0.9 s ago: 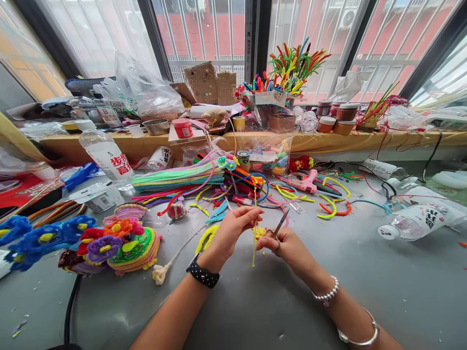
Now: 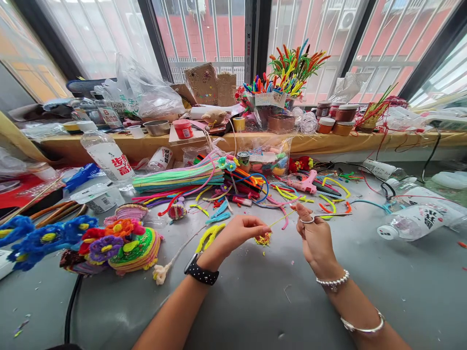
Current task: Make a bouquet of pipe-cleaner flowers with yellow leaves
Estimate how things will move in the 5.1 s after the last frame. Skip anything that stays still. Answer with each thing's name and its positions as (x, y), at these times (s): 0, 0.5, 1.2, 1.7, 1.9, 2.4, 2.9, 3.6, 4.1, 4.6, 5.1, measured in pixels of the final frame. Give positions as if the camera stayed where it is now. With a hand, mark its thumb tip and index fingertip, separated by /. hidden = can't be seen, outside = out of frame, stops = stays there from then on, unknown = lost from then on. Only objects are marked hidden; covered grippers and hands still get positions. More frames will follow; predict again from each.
small metal scissors: (314, 217) (301, 216) (262, 243) (260, 246) (261, 246) (261, 246) (261, 246) (261, 245) (261, 245) stops
thin yellow pipe cleaner: (273, 225) (265, 206) (251, 202) (254, 204) (254, 204) (255, 204) (254, 205) (255, 205) (253, 204) stops
left hand: (273, 229)/(272, 236) (265, 221)/(265, 224) (256, 209)/(256, 215) (260, 214)/(259, 220) (259, 213)/(258, 220) (260, 214)/(259, 221) (259, 214)/(258, 219) (261, 214)/(260, 219) (261, 212)/(258, 219) (258, 212)/(259, 216) (256, 210)/(258, 214)
right hand: (297, 205)/(297, 215) (291, 207)/(277, 221) (262, 256)/(261, 283) (264, 264)/(264, 292) (266, 263)/(266, 291) (264, 265)/(265, 290) (264, 267)/(267, 289) (263, 265)/(269, 288) (259, 263)/(268, 288) (259, 260)/(267, 288) (259, 254)/(268, 287)

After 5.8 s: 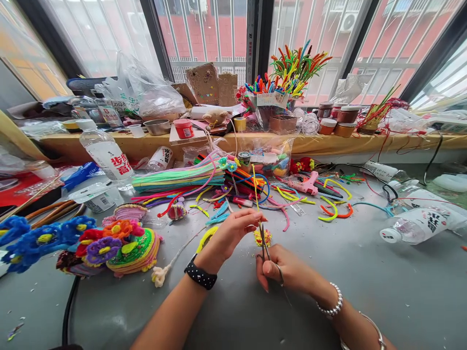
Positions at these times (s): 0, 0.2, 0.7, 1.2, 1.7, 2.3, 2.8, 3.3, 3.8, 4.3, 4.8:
small metal scissors: (263, 247) (264, 247) (283, 228) (277, 237) (273, 239) (280, 224) (291, 221) (290, 221) (271, 234) stops
thin yellow pipe cleaner: (258, 204) (254, 203) (247, 200) (261, 215) (267, 214) (263, 206) (275, 227) (275, 227) (266, 205) stops
left hand: (261, 218)/(263, 220) (258, 214)/(260, 217) (257, 211)/(259, 214) (270, 231)/(273, 239) (270, 234)/(272, 244) (266, 221)/(263, 231) (273, 244)/(269, 249) (271, 247)/(269, 249) (266, 230)/(257, 222) (268, 238)/(256, 226) (266, 233)/(253, 222)
right hand: (264, 267)/(267, 293) (264, 265)/(268, 291) (263, 230)/(264, 247) (261, 246)/(257, 267) (266, 257)/(257, 275) (272, 227)/(266, 243) (274, 221)/(274, 229) (275, 222)/(274, 229) (273, 242)/(260, 263) (268, 247)/(266, 269) (267, 239)/(269, 271)

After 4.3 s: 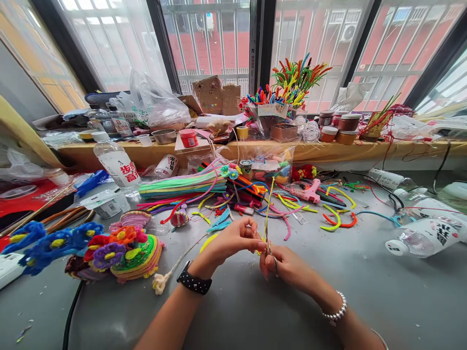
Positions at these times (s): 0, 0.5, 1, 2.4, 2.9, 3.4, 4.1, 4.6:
right hand: (266, 256)/(266, 279) (266, 248)/(269, 281) (264, 257)/(261, 288) (266, 256)/(256, 292) (261, 255)/(270, 289) (265, 254)/(256, 285) (265, 263)/(273, 294) (268, 267)/(272, 295)

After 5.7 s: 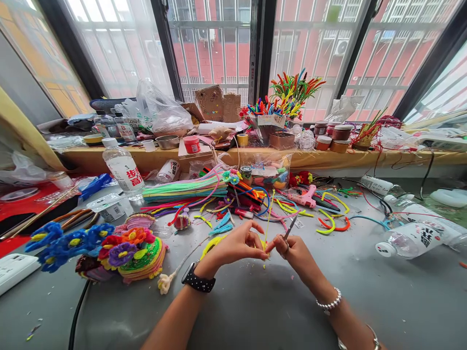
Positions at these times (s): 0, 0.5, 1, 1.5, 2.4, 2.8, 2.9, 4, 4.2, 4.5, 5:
small metal scissors: (286, 236) (283, 240) (275, 244) (272, 246) (273, 245) (276, 244) (277, 244) (271, 244) stops
thin yellow pipe cleaner: (268, 228) (269, 242) (263, 249) (260, 266) (256, 262) (256, 262) (255, 263) (256, 265) (263, 268) stops
left hand: (270, 258)/(264, 237) (267, 233)/(265, 226) (266, 231)/(264, 237) (272, 247)/(269, 252) (269, 244)/(267, 250) (269, 243)/(267, 249) stops
right hand: (272, 237)/(268, 257) (263, 245)/(260, 257) (262, 249)/(259, 273) (271, 254)/(259, 280) (273, 248)/(263, 280) (268, 245)/(273, 279) (270, 243)/(272, 277) (264, 249)/(272, 284) (263, 249)/(275, 283) (268, 248)/(271, 283) (269, 249)/(269, 281)

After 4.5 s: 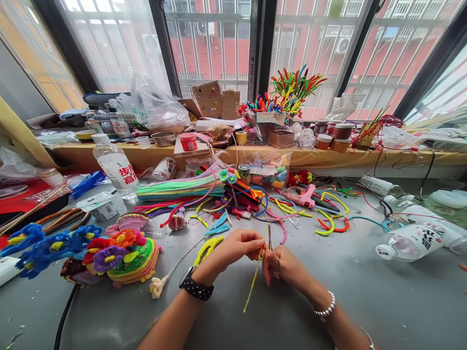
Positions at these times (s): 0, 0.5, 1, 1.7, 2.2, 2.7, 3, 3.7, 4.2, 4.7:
right hand: (266, 251)/(268, 288) (267, 253)/(266, 286) (265, 251)/(267, 285) (267, 252)/(271, 287) (264, 251)/(274, 283) (265, 247)/(278, 281) (272, 245)/(271, 278) (262, 255)/(276, 284) (271, 247)/(271, 280) (269, 250)/(269, 281)

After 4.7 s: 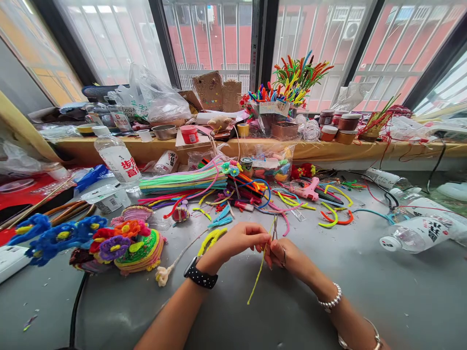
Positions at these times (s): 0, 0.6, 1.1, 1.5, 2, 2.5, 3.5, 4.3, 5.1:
small metal scissors: (274, 236) (277, 236) (280, 239) (273, 243) (265, 251) (262, 254) (263, 257) (264, 251) (265, 252)
thin yellow pipe cleaner: (261, 264) (261, 265) (258, 226) (258, 223) (259, 229) (259, 234) (260, 233) (258, 228) (251, 217)
left hand: (273, 238)/(269, 247) (272, 238)/(268, 248) (256, 212)/(256, 216) (259, 215)/(257, 220) (258, 216)/(259, 219) (260, 217)/(259, 219) (260, 216)/(259, 224) (258, 213)/(254, 223) (252, 209)/(249, 217)
right hand: (272, 240)/(272, 271) (269, 237)/(277, 270) (259, 247)/(260, 261) (267, 248)/(260, 279) (269, 268)/(260, 292) (266, 273)/(264, 305) (273, 277)/(260, 310) (267, 267)/(279, 297) (261, 264)/(281, 291)

